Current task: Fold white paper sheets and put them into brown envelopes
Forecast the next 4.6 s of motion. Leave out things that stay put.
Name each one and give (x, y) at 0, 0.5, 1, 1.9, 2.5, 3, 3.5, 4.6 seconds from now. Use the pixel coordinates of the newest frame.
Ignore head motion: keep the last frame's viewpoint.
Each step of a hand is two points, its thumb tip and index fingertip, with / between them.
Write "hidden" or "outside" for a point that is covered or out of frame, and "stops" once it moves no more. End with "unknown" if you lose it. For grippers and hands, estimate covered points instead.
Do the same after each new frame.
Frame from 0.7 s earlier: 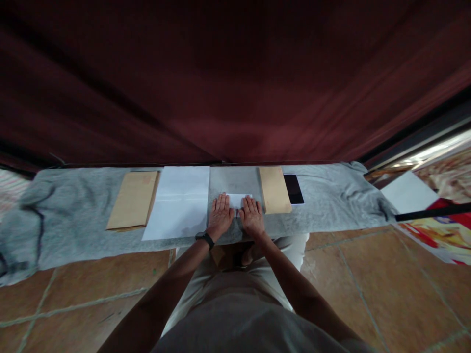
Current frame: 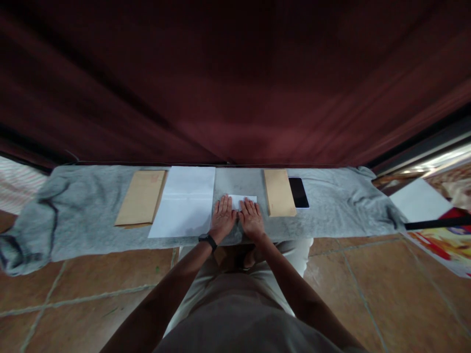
brown envelope: (141, 197) (141, 197) (141, 197) (141, 197) (142, 197) (127, 201) (159, 194) (208, 214)
left hand: (234, 212)/(230, 199) (229, 216)/(226, 204) (227, 212)/(224, 201) (192, 202)/(191, 199) (149, 206)/(117, 201) (115, 207)/(108, 208) (161, 212)/(153, 213) (198, 217)/(202, 211)
right hand: (240, 214)/(241, 203) (249, 214)/(250, 203) (249, 214)/(251, 203) (254, 206)/(253, 203) (251, 216)/(252, 213) unknown

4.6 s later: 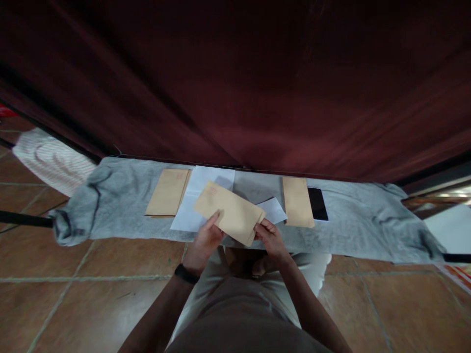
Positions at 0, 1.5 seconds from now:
left hand: (220, 214)/(223, 209) (196, 208)/(211, 192)

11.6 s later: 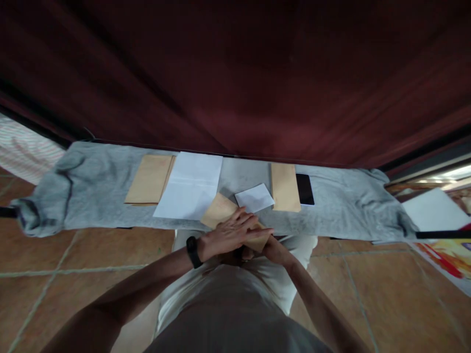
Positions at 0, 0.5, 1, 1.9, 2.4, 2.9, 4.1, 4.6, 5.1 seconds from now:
brown envelope: (235, 223) (235, 229) (242, 237) (251, 239) (252, 242) (254, 244) (249, 239) (243, 234) (237, 228)
left hand: (245, 235)/(272, 232) (243, 240)/(271, 237) (247, 255)/(275, 249) (239, 249)/(262, 236) (241, 247)/(265, 239) (239, 246)/(263, 234) (244, 255)/(265, 239) (240, 249)/(257, 226) (235, 243)/(254, 219)

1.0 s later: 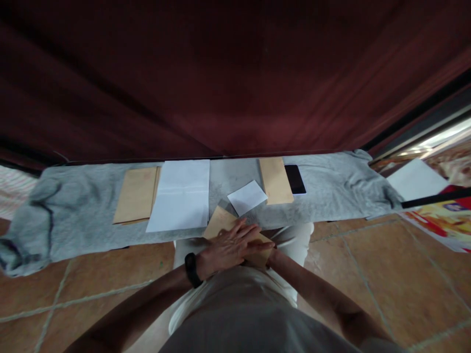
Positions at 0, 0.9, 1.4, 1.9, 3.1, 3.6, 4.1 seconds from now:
brown envelope: (238, 238) (248, 238) (249, 241) (251, 242) (246, 239) (239, 234) (233, 230)
left hand: (246, 254)/(272, 244) (238, 250)/(258, 233) (239, 247)/(261, 236) (238, 247)/(258, 231) (243, 254)/(261, 236) (239, 249)/(252, 224) (234, 245)/(248, 218)
right hand: (239, 251)/(234, 229) (235, 241)/(230, 228) (226, 246)/(218, 226) unknown

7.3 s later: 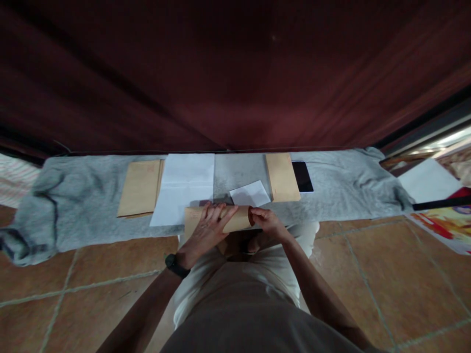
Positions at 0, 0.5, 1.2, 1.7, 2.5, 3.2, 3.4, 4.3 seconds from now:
folded white paper sheet: (250, 195) (250, 195) (250, 195) (250, 195) (248, 194) (269, 204) (263, 212) (263, 214)
left hand: (225, 229)/(236, 208) (227, 228)/(243, 207) (232, 232)/(244, 205) (230, 227)/(241, 204) (225, 227)/(227, 200) (226, 225)/(228, 199) (225, 225)/(228, 200) (226, 226)/(230, 202)
right hand: (251, 217)/(247, 221) (251, 219)/(246, 214) (249, 216)/(246, 208) (260, 202)/(257, 200) (260, 196)/(263, 190) (284, 209)/(279, 207) (278, 215)/(272, 210) (274, 215)/(276, 224)

